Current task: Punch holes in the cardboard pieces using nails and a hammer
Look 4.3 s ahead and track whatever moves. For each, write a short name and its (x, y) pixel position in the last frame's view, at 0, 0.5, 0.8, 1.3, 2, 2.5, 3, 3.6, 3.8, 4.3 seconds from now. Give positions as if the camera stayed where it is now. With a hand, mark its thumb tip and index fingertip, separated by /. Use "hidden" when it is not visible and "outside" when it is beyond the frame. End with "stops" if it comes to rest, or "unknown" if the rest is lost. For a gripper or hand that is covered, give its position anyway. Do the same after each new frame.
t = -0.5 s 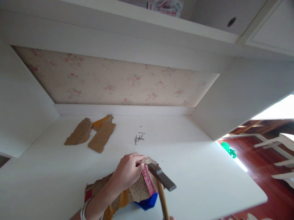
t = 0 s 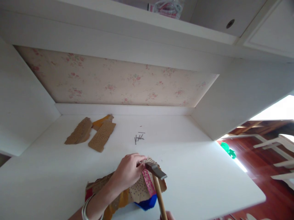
thin metal nail: hidden hidden hidden hidden hidden hidden hidden hidden (138, 138) (132, 138)
left hand: (145, 162)/(150, 158) (145, 165)/(152, 161) (149, 173)/(151, 166) (151, 178)/(152, 170) (151, 178)/(156, 169) (141, 137)/(139, 141) (140, 139)/(140, 140) (139, 140)/(142, 141) (140, 138)/(141, 140) (134, 140)/(135, 140)

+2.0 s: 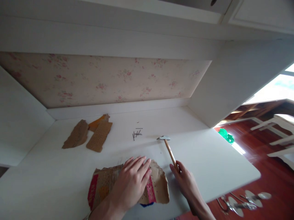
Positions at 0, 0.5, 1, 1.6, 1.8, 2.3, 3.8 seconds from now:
wooden-handled hammer: (174, 161) (178, 164) (181, 163) (181, 164) stops
thin metal nail: hidden hidden hidden hidden (136, 135) (128, 135) hidden
left hand: (148, 171)/(153, 162) (138, 133)/(136, 137) (137, 135)/(138, 136) (137, 136)/(139, 137) (137, 134)/(138, 136) (129, 137)/(132, 137) (152, 167)/(155, 172)
right hand: (172, 165)/(172, 165) (175, 165)/(174, 165) (178, 164)/(176, 165) stops

